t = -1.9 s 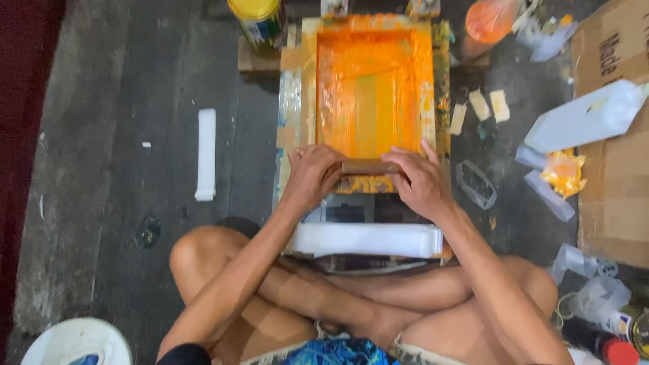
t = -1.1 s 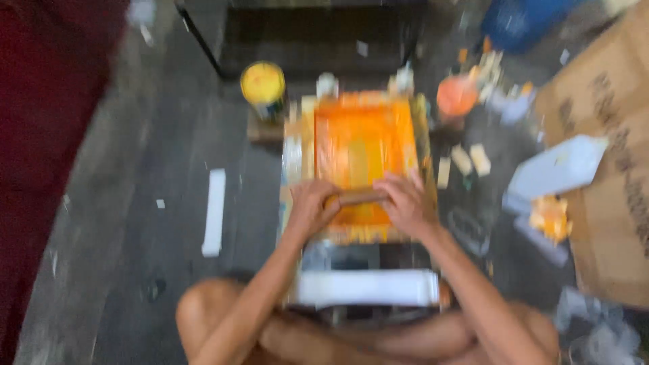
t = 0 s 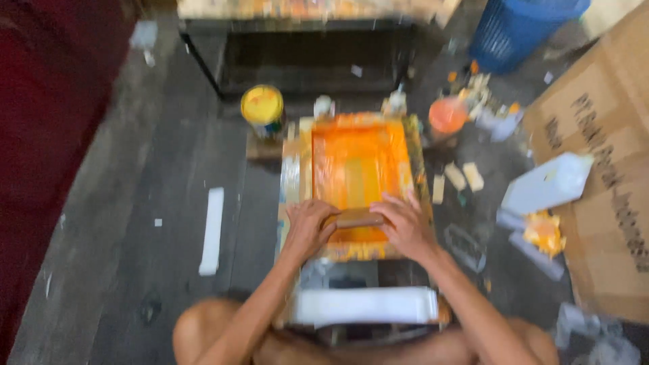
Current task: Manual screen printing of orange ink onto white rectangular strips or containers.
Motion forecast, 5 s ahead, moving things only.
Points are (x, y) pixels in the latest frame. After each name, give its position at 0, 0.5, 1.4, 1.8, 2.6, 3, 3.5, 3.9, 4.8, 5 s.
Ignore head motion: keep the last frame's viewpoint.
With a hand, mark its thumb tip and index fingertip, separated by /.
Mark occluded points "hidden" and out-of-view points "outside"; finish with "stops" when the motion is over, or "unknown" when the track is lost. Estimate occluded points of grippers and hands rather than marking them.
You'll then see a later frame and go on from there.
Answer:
wooden squeegee: (357, 218) (354, 207) (361, 220) (354, 190) (357, 216) (356, 191) (361, 222) (386, 203) (415, 196) (415, 196)
left hand: (337, 225)/(340, 215) (336, 210)/(338, 203) (335, 217)/(338, 212) (335, 197)/(339, 190) (334, 217)/(341, 210) (338, 196)/(341, 191) (340, 228)/(343, 219) (341, 217)/(335, 199) (324, 260)/(308, 213) (326, 258)/(308, 213)
right hand: (377, 222)/(373, 212) (375, 213)/(371, 203) (378, 220)/(372, 211) (373, 198)/(368, 187) (376, 222)/(375, 207) (373, 197)/(371, 188) (381, 225)/(376, 214) (384, 218)/(396, 216) (415, 233)/(436, 222) (397, 257)/(401, 261)

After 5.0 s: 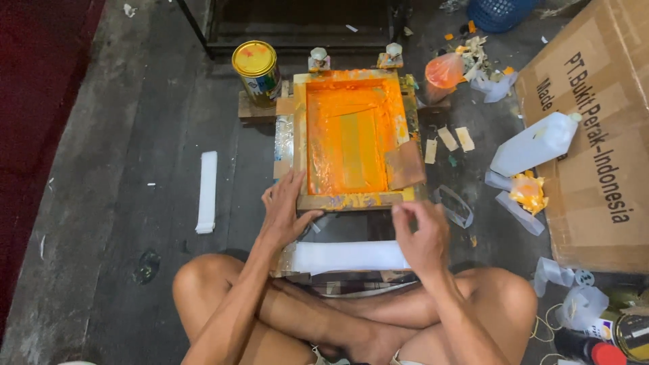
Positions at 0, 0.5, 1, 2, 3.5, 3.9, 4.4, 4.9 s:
wooden screen frame with orange ink: (354, 137) (359, 98) (360, 95) (351, 130) stops
translucent white strip: hidden (352, 170) (348, 175) (366, 220) (189, 178) stops
left hand: (324, 213)/(305, 170) (317, 128)/(257, 77) (317, 122)/(261, 75) (322, 209)/(291, 175) (158, 206)/(165, 205) (175, 197)/(181, 192) (175, 195)/(180, 188) (180, 197)/(180, 189)
right hand: (393, 208)/(397, 212) (351, 231)/(351, 213) (358, 228)/(355, 214) (407, 208)/(394, 202) (195, 192)/(194, 193) (198, 194)/(201, 191) (192, 191)/(197, 186) (192, 189)/(201, 186)

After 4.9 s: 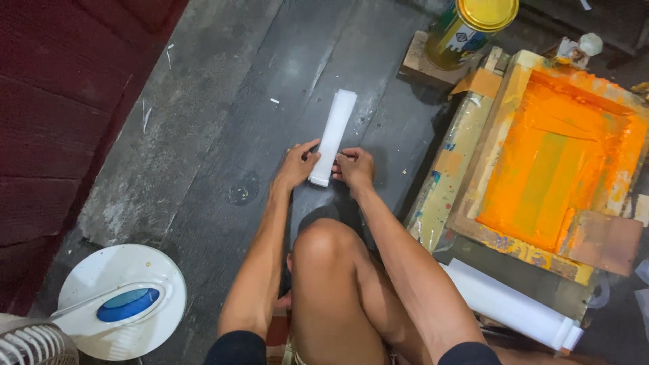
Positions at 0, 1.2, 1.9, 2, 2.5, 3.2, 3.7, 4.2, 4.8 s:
translucent white strip: hidden hidden hidden hidden hidden (546, 343) outside (582, 362) (583, 347)
stack of white strips: (512, 305) (510, 322) (554, 348) (555, 345) (550, 344) (537, 340) outside stops
left hand: (317, 155)/(318, 143) (486, 347)/(529, 313) (518, 318)/(526, 300) (513, 312)/(522, 295) (523, 316)/(527, 298) (512, 314)/(506, 311) (565, 323)/(559, 320) (557, 308)/(547, 305) (537, 286)/(520, 244)
right hand: (339, 157)/(344, 153) outside/(563, 332) outside outside/(635, 354) outside/(633, 352) (586, 357)/(591, 344) outside/(607, 353) outside outside

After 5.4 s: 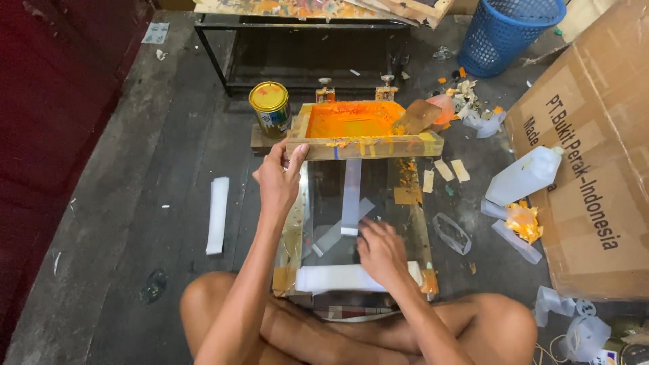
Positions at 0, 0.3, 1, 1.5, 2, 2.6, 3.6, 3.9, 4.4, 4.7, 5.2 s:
wooden squeegee: (418, 118) (418, 118) (418, 118) (418, 118) (418, 118) (418, 118) (418, 118) (418, 118) (418, 118) (399, 192) (366, 162)
wooden screen frame with orange ink: (361, 128) (361, 127) (359, 127) (359, 125) (360, 125) (360, 125) (357, 146) (355, 162) (351, 156) stops
translucent white strip: (352, 193) (354, 191) (353, 189) (352, 188) (353, 188) (353, 189) (354, 208) hidden hidden hidden hidden
left hand: (305, 146)/(292, 140) (307, 146)/(293, 141) (304, 140)/(293, 138) (300, 136)/(291, 135) (296, 143)/(287, 130) (295, 144)/(287, 132) (308, 198)/(298, 184) (313, 228)/(299, 208) (316, 234)/(304, 215) (325, 185)/(303, 181) (319, 164)/(301, 159)
right hand: (360, 239)/(357, 228) (349, 237)/(353, 228) (355, 237)/(356, 228) (357, 237)/(354, 228) (358, 237)/(354, 228) (358, 240)/(355, 229) (368, 243)/(365, 236) (368, 239)/(363, 239) (371, 231)/(365, 231) (396, 204)/(423, 192) (368, 169)/(370, 164)

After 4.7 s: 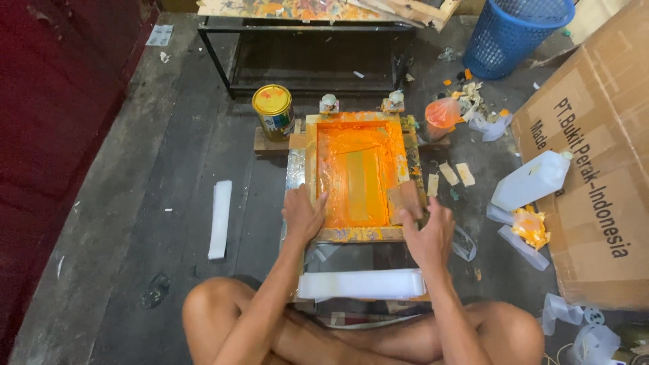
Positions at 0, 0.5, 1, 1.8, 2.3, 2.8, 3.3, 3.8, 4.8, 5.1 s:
wooden squeegee: (405, 202) (371, 172) (358, 155) (357, 176) (353, 170) (358, 199) (352, 168) (360, 196) (355, 184) (358, 187)
left hand: (329, 192)/(306, 188) (322, 171)/(304, 165) (320, 170)/(305, 161) (314, 160)/(303, 153) (315, 169)/(304, 162) (313, 150)/(303, 143) (338, 173)/(341, 160) (338, 202)/(341, 193) (336, 188)/(337, 183) (337, 194)/(340, 187)
right hand: (401, 213)/(429, 200) (372, 177)/(374, 171) (365, 165)/(356, 154) (365, 182)/(357, 174) (364, 177)/(355, 171) (371, 206)/(360, 197) (364, 171)/(354, 163) (369, 205)/(367, 191) (372, 191)/(370, 182) (374, 196)/(372, 187)

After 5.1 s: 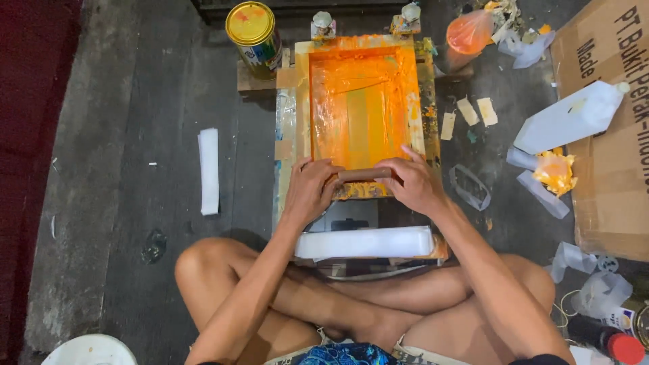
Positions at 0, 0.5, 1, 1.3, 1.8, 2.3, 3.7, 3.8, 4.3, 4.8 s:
wooden squeegee: (363, 174) (356, 147) (363, 172) (365, 171) (359, 147) (366, 170) (365, 180) (364, 182) (356, 151) (360, 176)
left hand: (339, 180)/(342, 171) (336, 152)/(339, 144) (342, 177)/(345, 171) (343, 178)/(342, 171) (339, 151)/(342, 143) (341, 174)/(346, 166) (339, 184)/(344, 175) (337, 186)/(342, 177) (334, 155)/(339, 147) (337, 177)/(341, 169)
right hand: (382, 179)/(380, 169) (380, 150)/(371, 142) (381, 173)/(380, 165) (382, 176)/(383, 171) (381, 151)/(375, 144) (383, 175)/(381, 165) (382, 183)/(381, 174) (381, 186)/(380, 177) (379, 155)/(368, 146) (375, 179)/(378, 170)

